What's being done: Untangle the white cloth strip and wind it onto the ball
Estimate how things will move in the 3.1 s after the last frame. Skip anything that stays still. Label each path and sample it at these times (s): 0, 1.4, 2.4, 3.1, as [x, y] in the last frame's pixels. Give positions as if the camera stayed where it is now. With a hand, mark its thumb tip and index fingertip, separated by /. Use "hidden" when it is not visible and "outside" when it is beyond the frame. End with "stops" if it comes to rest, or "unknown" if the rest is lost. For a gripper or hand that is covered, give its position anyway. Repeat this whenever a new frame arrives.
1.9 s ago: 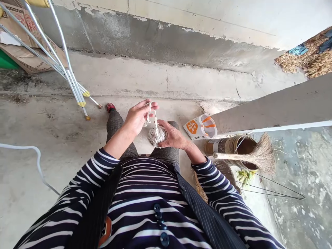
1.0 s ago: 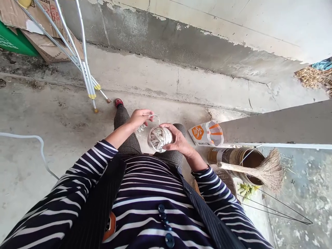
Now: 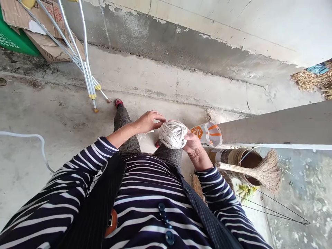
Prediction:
ball of white cloth strip: [173, 134] [167, 139] [184, 116] [199, 96]
loose white cloth strip: hidden [153, 104] [153, 126] [165, 114]
left hand: [165, 124]/[166, 126] [162, 95]/[155, 104] [160, 120]/[161, 120] [167, 117]/[164, 124]
right hand: [182, 136]/[170, 122] [172, 154]/[168, 125] [184, 126]/[192, 104] [201, 103]/[206, 90]

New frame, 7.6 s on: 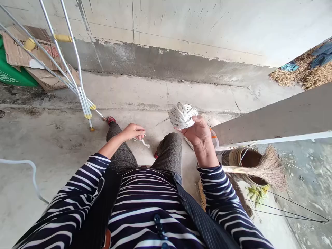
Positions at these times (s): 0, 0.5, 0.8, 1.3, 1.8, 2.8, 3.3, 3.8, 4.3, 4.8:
ball of white cloth strip: [183, 116] [164, 125] [172, 131] [181, 130] [177, 128] [171, 115] [171, 114] [174, 114] [174, 118] [184, 116]
loose white cloth strip: [142, 140] [149, 137] [155, 128] [159, 131] [157, 127] [157, 137] [154, 131] [155, 130] [148, 129] [153, 130]
left hand: [147, 133]/[146, 135] [161, 126]/[160, 127] [159, 132]/[160, 129] [160, 137]/[163, 130] [151, 133]/[155, 129] [161, 142]/[159, 147] [156, 137]/[153, 142] [151, 137]/[152, 138] [145, 131]/[148, 137] [152, 137]/[153, 141]
right hand: [190, 117]/[185, 106] [170, 126]/[166, 118] [179, 136]/[173, 121] [189, 131]/[179, 116] [184, 131]/[177, 115] [167, 122]/[178, 109] [165, 123]/[177, 108] [167, 123]/[183, 109] [166, 130]/[184, 113] [173, 128]/[198, 108]

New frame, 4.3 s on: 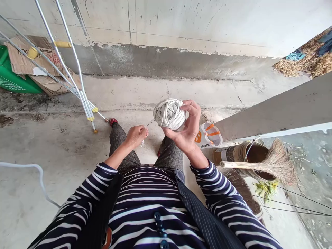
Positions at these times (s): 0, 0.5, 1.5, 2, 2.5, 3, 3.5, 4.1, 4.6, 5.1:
ball of white cloth strip: [171, 114] [180, 112] [152, 141] [157, 141] [169, 131] [167, 121] [165, 120] [176, 121] [164, 136] [159, 138]
loose white cloth strip: [147, 127] [152, 128] [150, 128] [146, 132] [149, 137] [157, 132] [153, 127] [145, 129] [138, 121] [142, 121]
left hand: [145, 130]/[148, 135] [151, 135]/[153, 139] [151, 122]/[157, 127] [149, 127]/[143, 133] [148, 139]/[143, 146] [159, 135]/[159, 134] [147, 128]/[150, 130] [140, 131]/[142, 134] [134, 114]/[132, 122] [142, 108]/[144, 110]
right hand: [164, 126]/[180, 109] [170, 124]/[193, 103] [158, 147]/[150, 130] [158, 148]/[156, 133] [169, 136]/[169, 124] [165, 130]/[168, 115] [165, 130]/[165, 115] [176, 128]/[176, 115] [165, 142]/[163, 129] [161, 145]/[158, 129]

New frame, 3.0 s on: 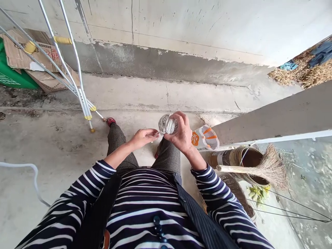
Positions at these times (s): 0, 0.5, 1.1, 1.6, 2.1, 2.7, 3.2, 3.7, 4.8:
ball of white cloth strip: [168, 124] [166, 123] [177, 124] [164, 139] [159, 141] [153, 144] [160, 140] [169, 131] hidden
loose white cloth strip: [157, 134] [153, 130] [145, 131] [139, 124] [143, 123] [137, 137] [146, 141] [155, 132] hidden
left hand: [159, 138]/[159, 136] [147, 130]/[150, 132] [140, 133]/[142, 136] [136, 116]/[133, 124] [143, 110]/[145, 113] [148, 125]/[147, 128] [154, 136]/[154, 132] [158, 132]/[159, 134] unknown
right hand: [165, 133]/[169, 118] [166, 133]/[166, 118] [176, 132]/[177, 118] [165, 146]/[163, 131] [160, 148]/[158, 132] [155, 154]/[152, 134] [164, 146]/[160, 130] [175, 134]/[170, 120] unknown

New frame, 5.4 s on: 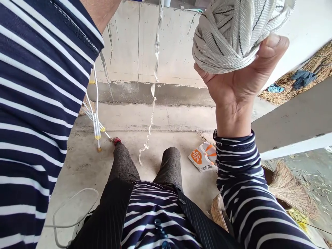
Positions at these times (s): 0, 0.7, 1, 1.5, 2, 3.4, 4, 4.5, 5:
ball of white cloth strip: [240, 33] [186, 84] [178, 107] [169, 110] [173, 109] [172, 126] [173, 123] [166, 126] [160, 134]
loose white cloth strip: hidden [137, 97] [138, 100] [145, 144] [143, 140] [146, 144] [145, 148] [155, 143] [152, 147]
right hand: [263, 42]/outside [199, 90]/[186, 62] [189, 116]/[178, 91] [173, 119]/[174, 98] [177, 113]/[176, 100] [174, 132]/[175, 117] [174, 128]/[178, 115] [162, 134]/[168, 120] [157, 142]/[158, 128]

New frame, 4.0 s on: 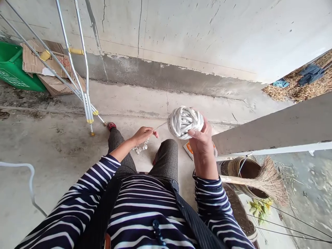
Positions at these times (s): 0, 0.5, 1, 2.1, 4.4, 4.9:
ball of white cloth strip: [185, 122] [173, 122] [163, 129] [211, 109] [218, 113] [213, 112]
loose white cloth strip: [144, 144] [158, 141] [153, 146] [140, 137] hidden [166, 64]
left hand: [155, 132]/[157, 138] [160, 143]/[161, 153] [157, 138]/[161, 149] [146, 125]/[138, 128] unknown
right hand: [188, 130]/[192, 111] [166, 131]/[176, 115] [159, 138]/[162, 122] [201, 118]/[217, 100] [203, 120]/[226, 104] [202, 120]/[221, 104]

